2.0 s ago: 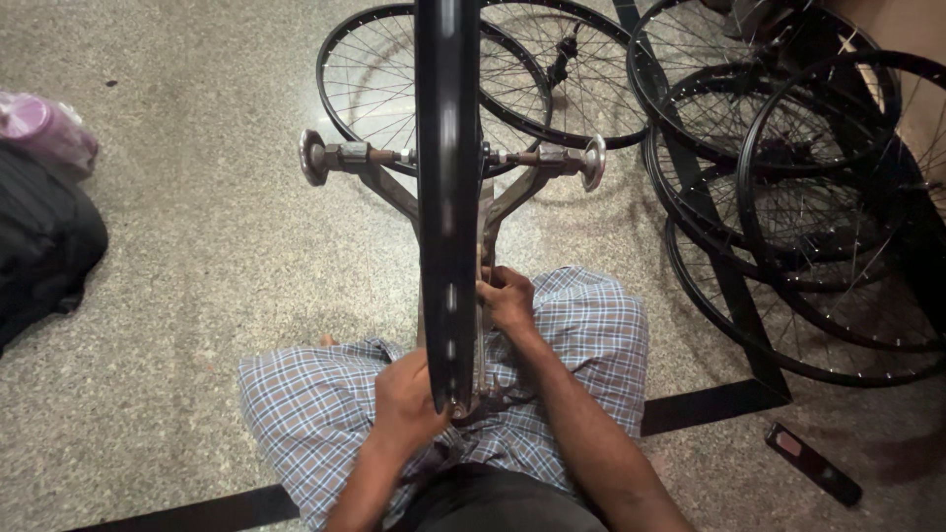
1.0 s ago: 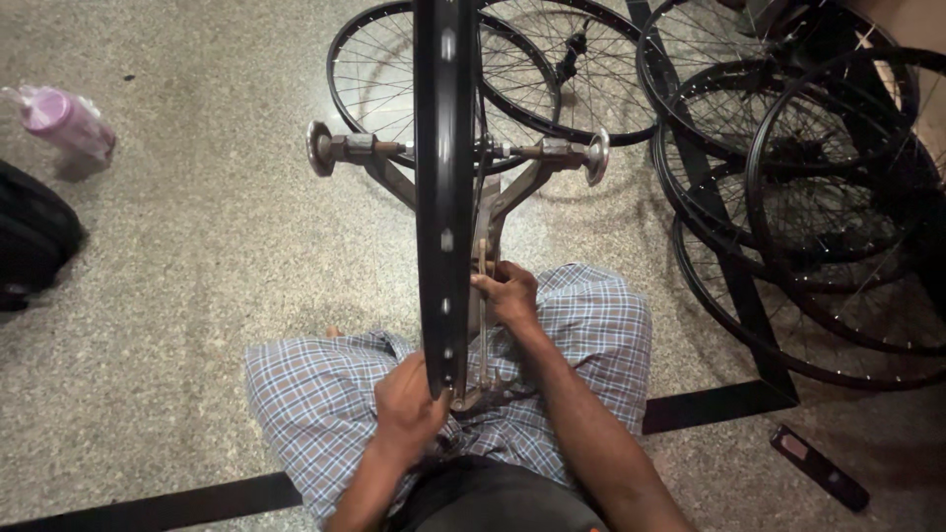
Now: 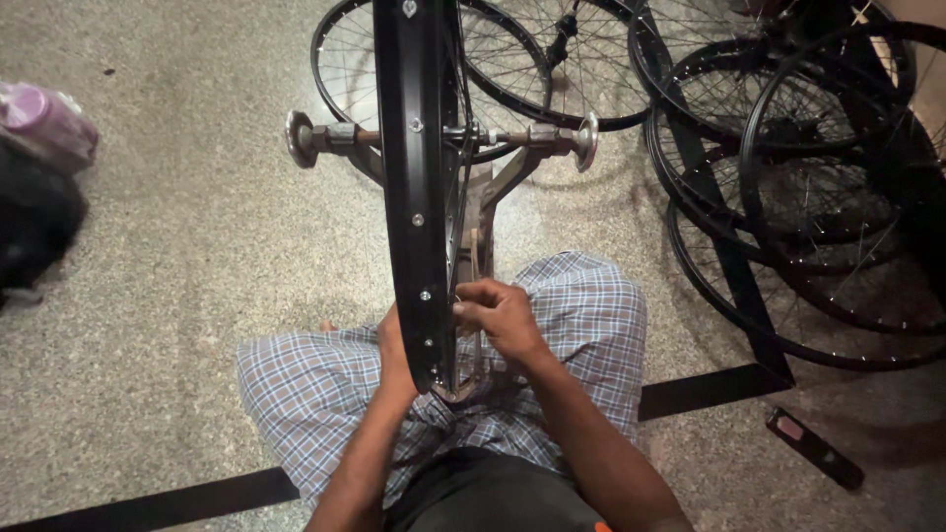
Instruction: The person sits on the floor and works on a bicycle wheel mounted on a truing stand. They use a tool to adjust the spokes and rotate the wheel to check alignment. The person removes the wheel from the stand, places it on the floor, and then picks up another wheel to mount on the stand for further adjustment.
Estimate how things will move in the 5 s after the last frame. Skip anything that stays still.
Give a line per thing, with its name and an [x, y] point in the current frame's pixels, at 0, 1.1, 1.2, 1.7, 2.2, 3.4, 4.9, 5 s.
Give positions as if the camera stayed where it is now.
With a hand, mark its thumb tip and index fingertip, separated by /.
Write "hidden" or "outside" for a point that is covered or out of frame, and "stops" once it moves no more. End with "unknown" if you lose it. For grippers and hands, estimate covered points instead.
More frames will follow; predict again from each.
left hand: [442, 317]/[438, 305] [472, 322]/[459, 320] [472, 331]/[465, 326] [461, 357]/[458, 346] [449, 303]/[447, 295] [464, 321]/[462, 318] [447, 311]/[445, 316] [456, 306]/[444, 309]
right hand: [460, 306]/[458, 294] [460, 335]/[456, 312] [458, 348]/[447, 320] [466, 375]/[459, 363] [466, 335]/[467, 327] [475, 319]/[464, 306] [461, 344]/[466, 336] [472, 335]/[471, 325]

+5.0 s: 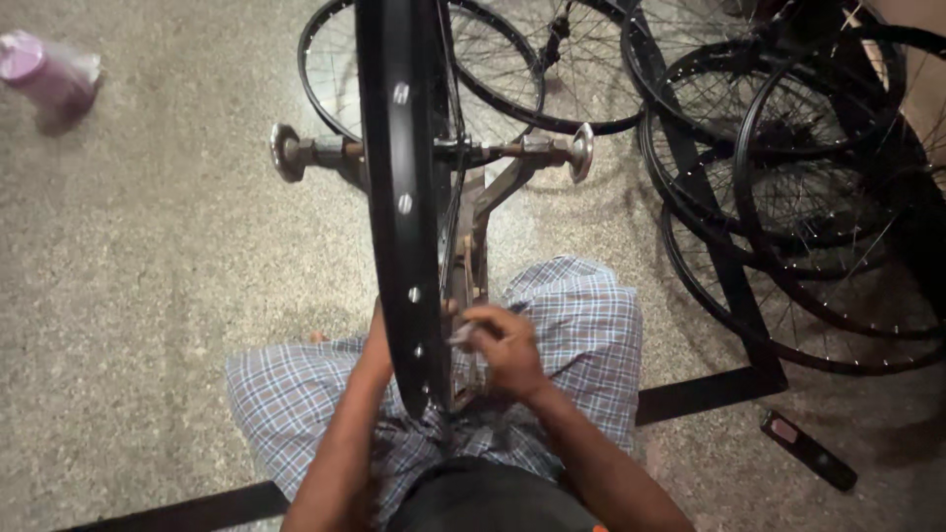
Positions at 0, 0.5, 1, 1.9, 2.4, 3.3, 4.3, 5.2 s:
black spoked bicycle wheel: [406, 189] [406, 187] [420, 185] [426, 183] [434, 178] [402, 186] [435, 193] [438, 196]
small metal ring spoke wrench: [460, 337] hidden hidden hidden hidden [504, 277] [498, 273] [502, 286]
left hand: [449, 307]/[437, 309] [451, 310]/[440, 281] [437, 325]/[444, 322] [448, 355]/[466, 342] [463, 346]/[455, 330] [336, 347]/[377, 270] [427, 280]/[431, 278] [429, 279]/[428, 279]
right hand: [466, 337]/[464, 327] [451, 307]/[448, 292] [444, 315]/[446, 309] [448, 377]/[439, 357] [461, 352]/[460, 338] [511, 293]/[504, 261] [504, 271]/[501, 260] [509, 285]/[507, 273]

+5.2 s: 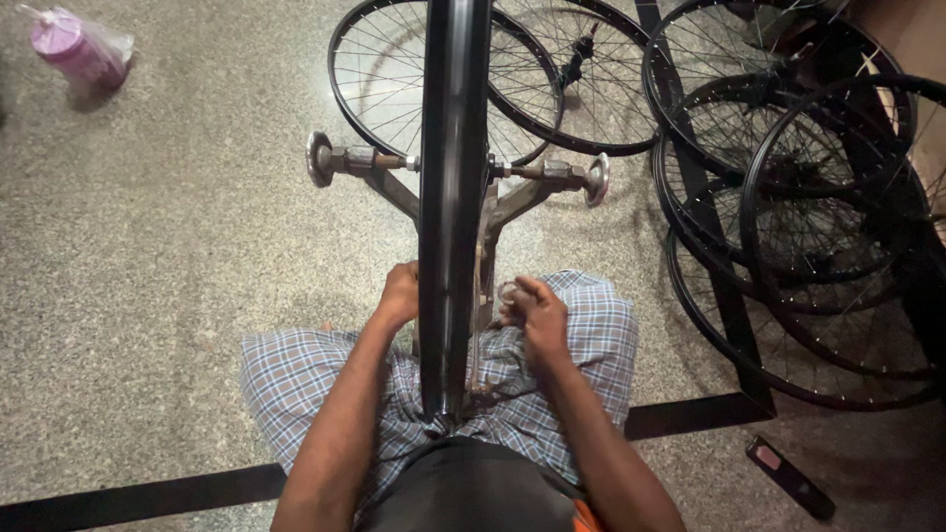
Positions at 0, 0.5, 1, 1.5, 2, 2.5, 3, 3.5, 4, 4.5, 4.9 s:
small metal ring spoke wrench: [510, 293] [484, 345] [475, 355] [479, 352] [478, 349] [475, 353] [479, 363] [485, 377] [475, 385] [473, 344] [486, 309]
left hand: [437, 280]/[436, 280] [436, 280]/[435, 276] [436, 272]/[436, 284] [437, 278]/[436, 278] [438, 273]/[436, 281] [439, 279]/[436, 278] [438, 273]/[435, 282] [441, 277]/[438, 279] [432, 264]/[442, 265] [435, 273]/[438, 278] [449, 311]/[446, 295]
right hand: [517, 292]/[515, 280] [494, 350]/[486, 335] [482, 368]/[474, 363] [472, 381]/[471, 365] [469, 385]/[468, 363] [467, 385]/[464, 363] [463, 360]/[461, 347] [471, 425]/[477, 393] [452, 436]/[465, 410] [464, 375]/[462, 363] [485, 317]/[483, 298]

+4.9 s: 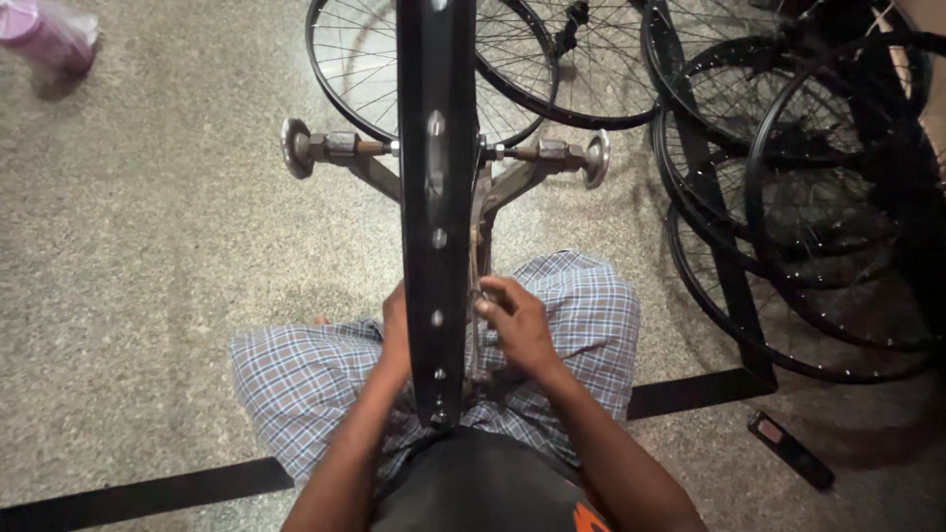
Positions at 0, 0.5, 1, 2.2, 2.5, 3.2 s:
black spoked bicycle wheel: [439, 189] [437, 184] [437, 178] [443, 180] [428, 180] [415, 175]
left hand: [444, 299]/[440, 283] [461, 305]/[451, 288] [458, 312]/[456, 297] [474, 333]/[467, 324] [466, 322]/[448, 319] [451, 302]/[445, 272]
right hand: [481, 304]/[479, 284] [465, 293]/[461, 280] [465, 294]/[459, 283] [474, 333]/[472, 319] [469, 339]/[464, 314] [460, 299]/[461, 286]

